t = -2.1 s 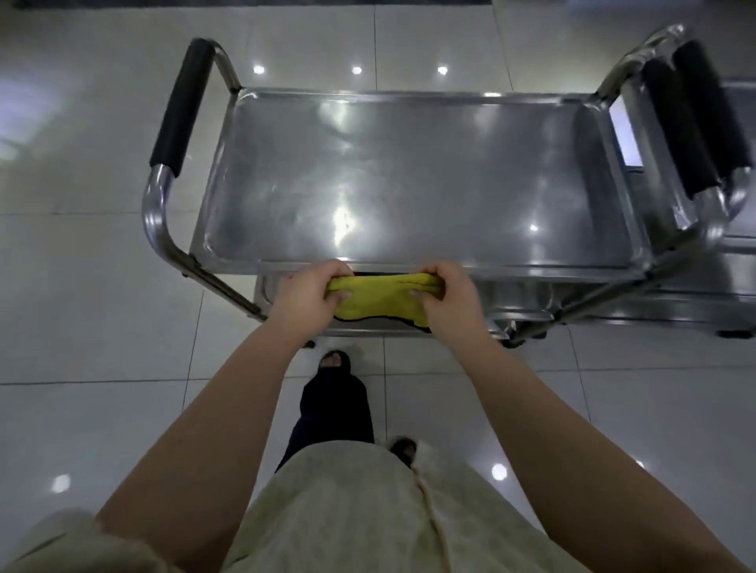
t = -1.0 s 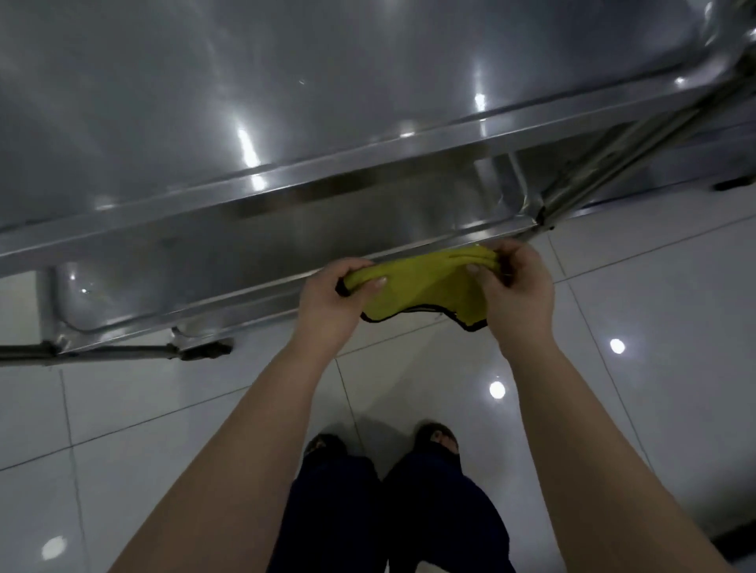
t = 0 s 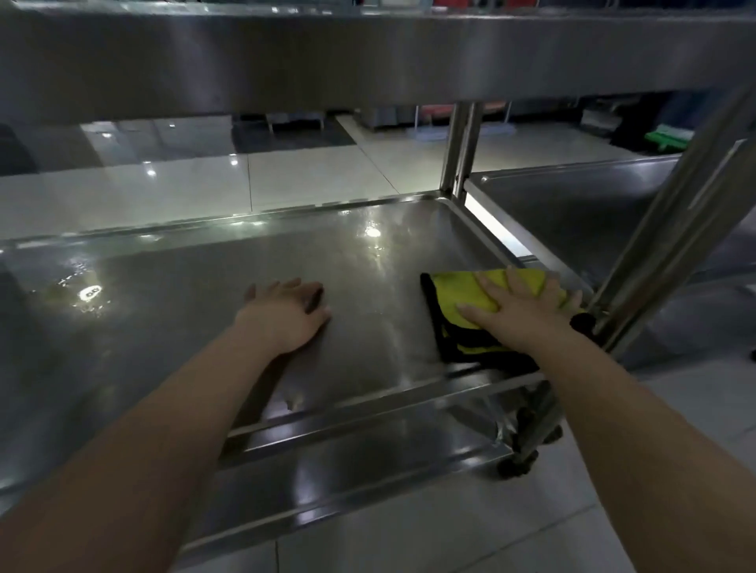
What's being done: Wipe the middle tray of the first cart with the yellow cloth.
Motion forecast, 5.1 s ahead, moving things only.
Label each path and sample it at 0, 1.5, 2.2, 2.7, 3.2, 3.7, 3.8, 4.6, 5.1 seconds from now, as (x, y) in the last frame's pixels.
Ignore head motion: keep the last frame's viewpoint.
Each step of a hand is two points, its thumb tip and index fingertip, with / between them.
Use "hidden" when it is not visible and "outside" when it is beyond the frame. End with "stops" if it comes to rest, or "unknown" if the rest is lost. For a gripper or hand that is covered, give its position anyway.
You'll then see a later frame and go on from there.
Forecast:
yellow cloth with black trim: (494, 312) (468, 271) (487, 258) (364, 269) (391, 273) (403, 363) (401, 355) (400, 352) (384, 256)
left hand: (328, 305)/(319, 284) (323, 312)/(318, 276) (331, 313)/(305, 272) (334, 315)/(304, 263) (335, 314)/(300, 266) (321, 312)/(302, 264) (309, 313)/(302, 264) (315, 313)/(319, 281) (316, 306)/(314, 279)
right hand: (457, 306)/(478, 274) (416, 268)/(432, 244) (439, 248)/(459, 232) (323, 273)/(336, 244) (345, 275)/(355, 247) (358, 385)/(356, 328) (351, 367)/(352, 314) (347, 375)/(352, 320) (333, 260)/(348, 236)

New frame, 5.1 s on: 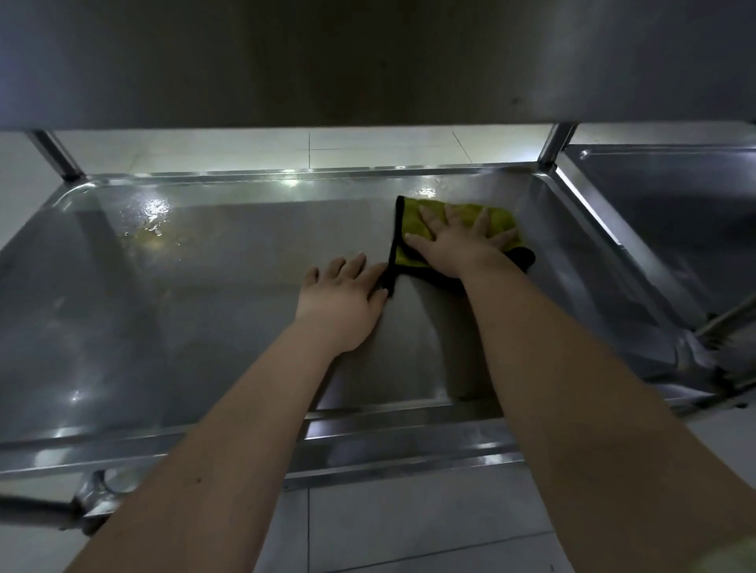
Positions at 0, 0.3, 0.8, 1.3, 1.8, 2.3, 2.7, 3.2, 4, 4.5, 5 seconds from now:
yellow cloth with black trim: (458, 239) (500, 366) (511, 244) (583, 359) (571, 283) (371, 372) (339, 360) (327, 256) (170, 254) (300, 249) (231, 252)
left hand: (382, 287)/(382, 257) (379, 288)/(382, 261) (380, 287)/(382, 261) (469, 304)/(467, 253) (415, 306)/(410, 277) (348, 303)/(364, 271) (377, 331)/(366, 289) (375, 247)/(367, 218) (209, 243)/(197, 214) (342, 244)/(329, 212) (267, 252)/(257, 217)
right hand: (403, 236)/(420, 209) (450, 392)/(448, 330) (457, 241)/(474, 213) (538, 354)/(532, 301) (520, 276)/(530, 243) (298, 381)/(321, 322) (400, 280)/(394, 252) (383, 279)/(395, 245) (336, 274)/(363, 243) (343, 277)/(369, 240) (281, 269)/(300, 226)

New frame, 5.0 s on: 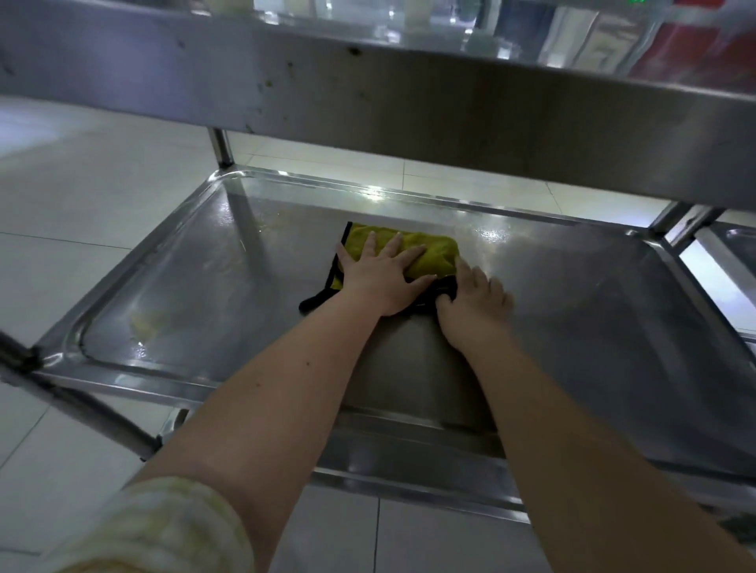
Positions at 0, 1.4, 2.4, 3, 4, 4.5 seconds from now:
yellow cloth with black trim: (396, 267) (334, 244) (190, 273) (240, 302) (385, 363) (398, 379)
left hand: (434, 275)/(423, 240) (377, 253)/(374, 218) (236, 287)/(227, 246) (288, 311)/(281, 265) (442, 402)/(432, 335) (445, 419)/(439, 351)
right hand: (439, 292)/(460, 255) (370, 280)/(398, 251) (368, 291)/(393, 260) (417, 333)/(426, 299) (455, 334)/(443, 319) (481, 395)/(481, 354)

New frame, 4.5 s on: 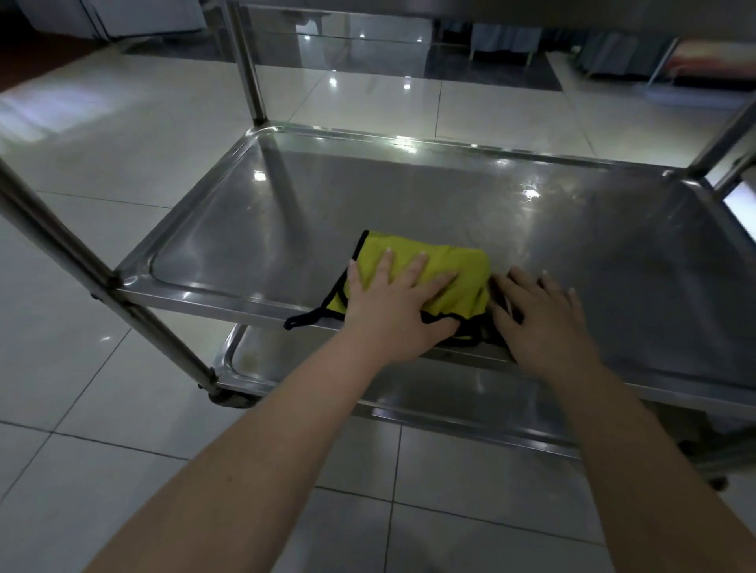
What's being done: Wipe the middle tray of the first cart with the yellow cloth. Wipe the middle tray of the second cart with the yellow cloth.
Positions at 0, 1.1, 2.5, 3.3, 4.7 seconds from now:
yellow cloth with black trim: (416, 287) (517, 316) hidden hidden outside
left hand: (456, 319)/(454, 264) (491, 269)/(497, 245) unknown
right hand: (492, 305)/(494, 274) (560, 290)/(574, 278) unknown

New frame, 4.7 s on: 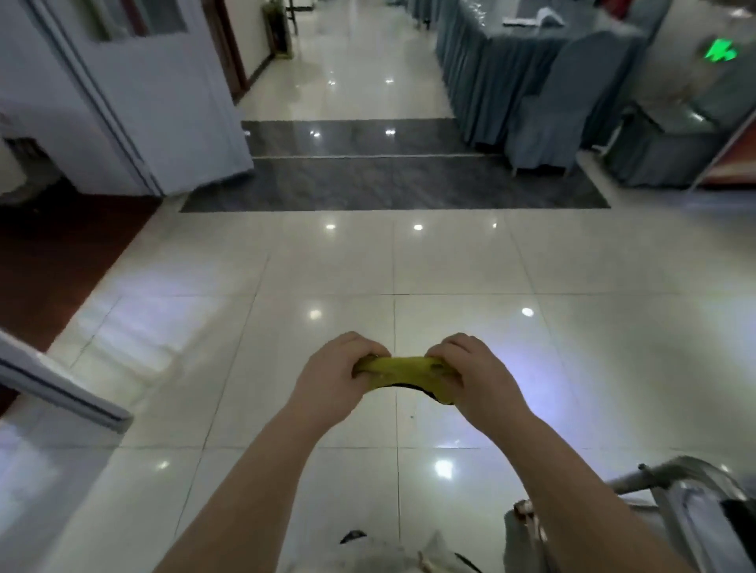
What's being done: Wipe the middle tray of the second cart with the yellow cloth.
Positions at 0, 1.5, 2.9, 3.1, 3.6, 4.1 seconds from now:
yellow cloth with black trim: (405, 376) outside (686, 529) (684, 530) (684, 527) (694, 551)
left hand: (371, 374)/(388, 358) outside (728, 557)/(735, 571) (739, 557)/(745, 571) (747, 552)/outside outside
right hand: (437, 375)/(428, 358) outside (689, 550)/(705, 569) (714, 567)/outside (727, 543)/outside (738, 558)/outside

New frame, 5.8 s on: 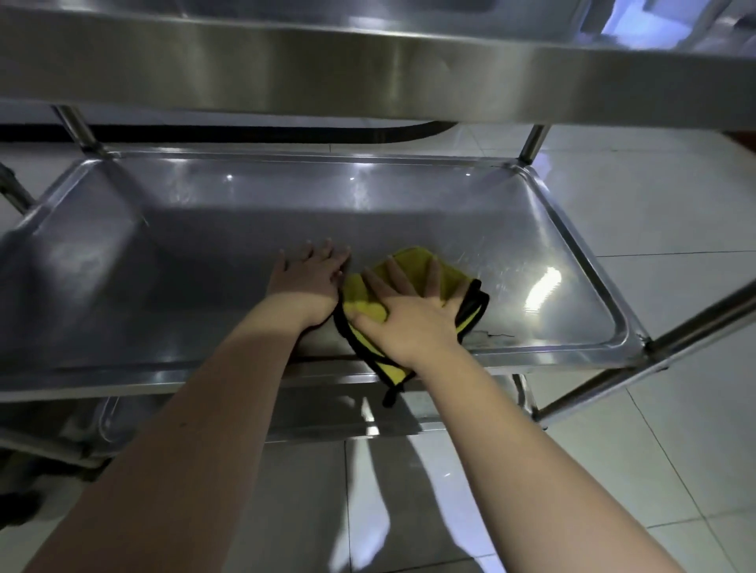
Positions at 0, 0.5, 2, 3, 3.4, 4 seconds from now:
yellow cloth with black trim: (409, 312) (572, 318) (253, 302) (113, 313) (124, 311) (166, 274)
left hand: (337, 267)/(348, 244) (390, 299)/(392, 261) (301, 279)/(301, 248) (171, 280)/(157, 246) (172, 286)/(166, 249) (212, 262)/(203, 230)
right hand: (351, 309)/(365, 266) (520, 303)/(546, 276) (354, 283)/(356, 258) (359, 287)/(361, 258) (217, 293)/(228, 261) (214, 304)/(233, 258)

